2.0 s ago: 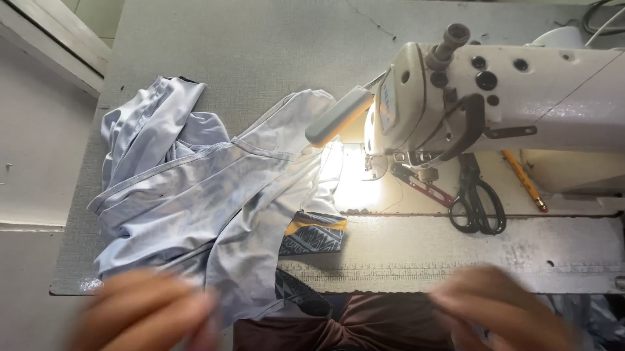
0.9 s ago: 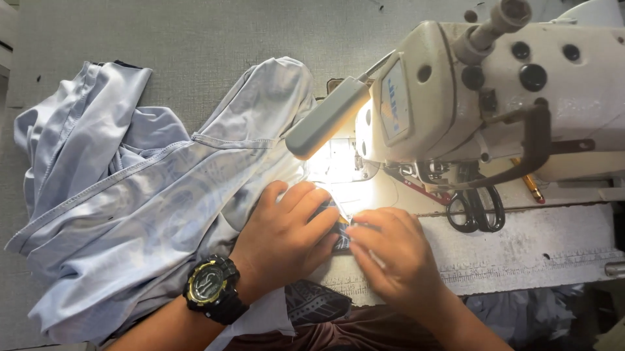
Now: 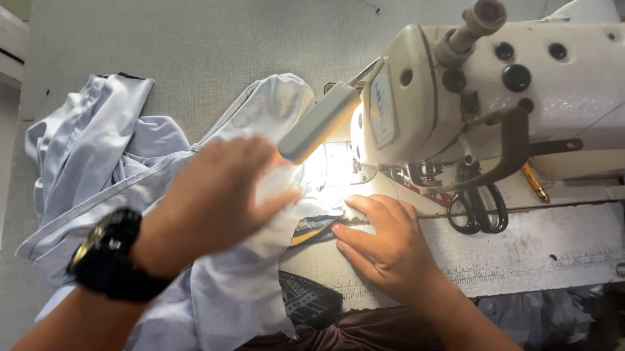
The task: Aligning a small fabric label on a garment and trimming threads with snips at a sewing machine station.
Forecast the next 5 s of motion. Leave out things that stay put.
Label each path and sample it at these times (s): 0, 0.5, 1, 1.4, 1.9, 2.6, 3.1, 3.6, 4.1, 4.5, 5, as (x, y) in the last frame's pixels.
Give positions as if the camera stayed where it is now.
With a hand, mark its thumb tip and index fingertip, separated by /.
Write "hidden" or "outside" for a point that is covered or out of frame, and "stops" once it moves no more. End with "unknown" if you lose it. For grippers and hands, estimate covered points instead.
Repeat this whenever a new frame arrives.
light blue garment with dark patterned trim: (171, 185) (183, 185) (181, 227) (178, 202) (159, 216) (164, 208) (146, 225) (157, 219) (168, 200) (159, 204) (160, 203)
gray gooseneck lamp: (318, 122) (318, 122) (310, 94) (302, 99) stops
left hand: (298, 198)/(276, 172) (248, 177)/(253, 174) (296, 125)/(305, 86) (312, 236)/(300, 201) (275, 206)/(273, 220) (304, 191)/(282, 179) (275, 221)/(264, 203) (291, 167)/(283, 164) (313, 222)/(303, 221) (310, 222)/(316, 227) (301, 227)/(313, 225)
right hand: (340, 240)/(336, 231) (333, 233)/(347, 244) (334, 238)/(343, 244) (330, 237)/(342, 244) (330, 255)/(336, 231) (335, 247)/(330, 219) (316, 256)/(311, 231) (319, 260)/(318, 241) (340, 257)/(320, 241) (337, 248)/(330, 238) (339, 195)/(334, 204)

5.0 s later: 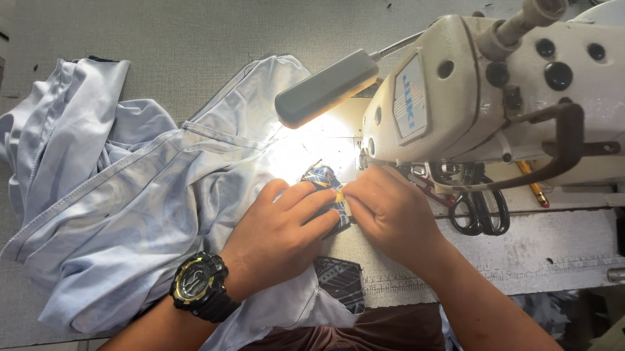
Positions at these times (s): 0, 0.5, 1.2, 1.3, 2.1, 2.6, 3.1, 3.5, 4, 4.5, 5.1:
light blue garment with dark patterned trim: (171, 190) (174, 188) (172, 191) (175, 189) (173, 190) (178, 190) (189, 185) stops
red-handled thread snips: (430, 191) (430, 191) (430, 191) (430, 191) (430, 191) (430, 191) (430, 191) (411, 199) (385, 209) (375, 201) (376, 202)
left hand: (314, 222)/(328, 220) (316, 223)/(337, 208) (322, 225)/(340, 208) (329, 227)/(337, 215) (337, 228)/(330, 236) (337, 220)/(345, 219) (343, 195)/(327, 214) (345, 194)/(338, 212) (340, 187)/(338, 209) (340, 188)/(347, 203) (340, 190)/(349, 199)
right hand: (353, 192)/(348, 200) (361, 204)/(359, 208) (374, 228)/(359, 219) (359, 235)/(354, 229) (365, 198)/(362, 206) (362, 220)/(347, 213) (361, 198)/(354, 193) (418, 187)/(431, 196) (395, 220)/(386, 209) (373, 212)/(371, 206) (373, 213)/(372, 207)

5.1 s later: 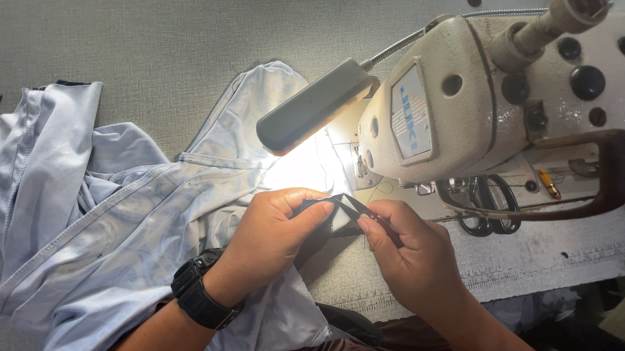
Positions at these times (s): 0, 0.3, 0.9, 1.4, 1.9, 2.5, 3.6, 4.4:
red-handled thread snips: (369, 216) (368, 215) (365, 215) (373, 214) (426, 197) stops
left hand: (330, 206)/(341, 214) (328, 205)/(339, 216) (328, 206)/(335, 224) (326, 208)/(325, 232) (335, 217)/(344, 222) (333, 218)/(343, 223) (337, 219)/(343, 205) (336, 225)/(346, 222)
right hand: (368, 225)/(366, 218) (366, 224)/(364, 217) (365, 219)/(360, 211) (379, 221)/(373, 215) (349, 218)/(344, 207) (351, 212)/(343, 215) (352, 214)/(344, 216) (347, 223)/(345, 224)

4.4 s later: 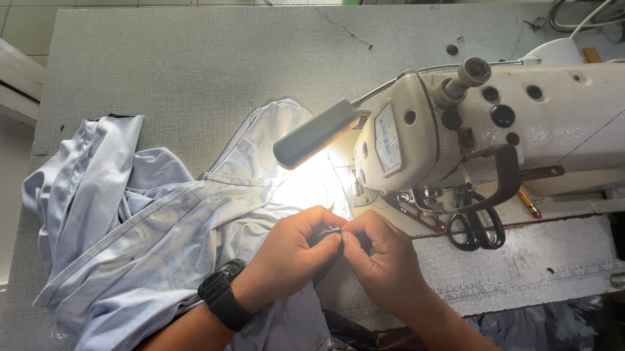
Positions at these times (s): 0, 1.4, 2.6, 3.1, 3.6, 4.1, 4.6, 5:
light blue garment with dark patterned trim: (186, 229) (186, 230) (198, 228) (201, 230) stops
red-handled thread snips: (417, 214) (417, 214) (417, 214) (416, 214) (359, 225) stops
left hand: (339, 238)/(347, 237) (338, 252)/(325, 240) (339, 219)/(321, 237) (333, 216)/(294, 228) (331, 215)/(298, 230) (332, 216)/(302, 231) (332, 215)/(304, 232) (335, 219)/(325, 241)
right hand: (349, 238)/(347, 239) (360, 235)/(355, 235) (355, 228)/(352, 228) (423, 224)/(418, 222) (355, 236)/(358, 210) (356, 236)/(359, 210) (354, 236)/(358, 210) (360, 236)/(357, 217)

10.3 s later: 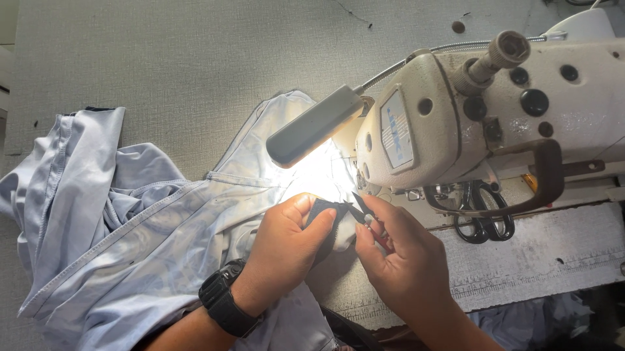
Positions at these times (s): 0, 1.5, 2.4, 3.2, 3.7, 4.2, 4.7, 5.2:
light blue garment with dark patterned trim: (188, 232) (188, 232) (181, 232) (174, 230) (173, 229) (184, 225) (192, 226) (193, 227)
left hand: (328, 211)/(296, 229) (328, 213)/(293, 228) (328, 209)/(297, 228) (345, 232)/(344, 235) (342, 229)/(340, 235) (329, 206)/(329, 221) (331, 209)/(336, 217) (334, 214)/(337, 218)
right hand: (363, 230)/(364, 202) (364, 223)/(356, 202) (366, 229)/(364, 200) (359, 228)/(353, 235) (355, 230)/(354, 236) (366, 228)/(369, 203) (353, 230)/(364, 210) (353, 229)/(365, 212)

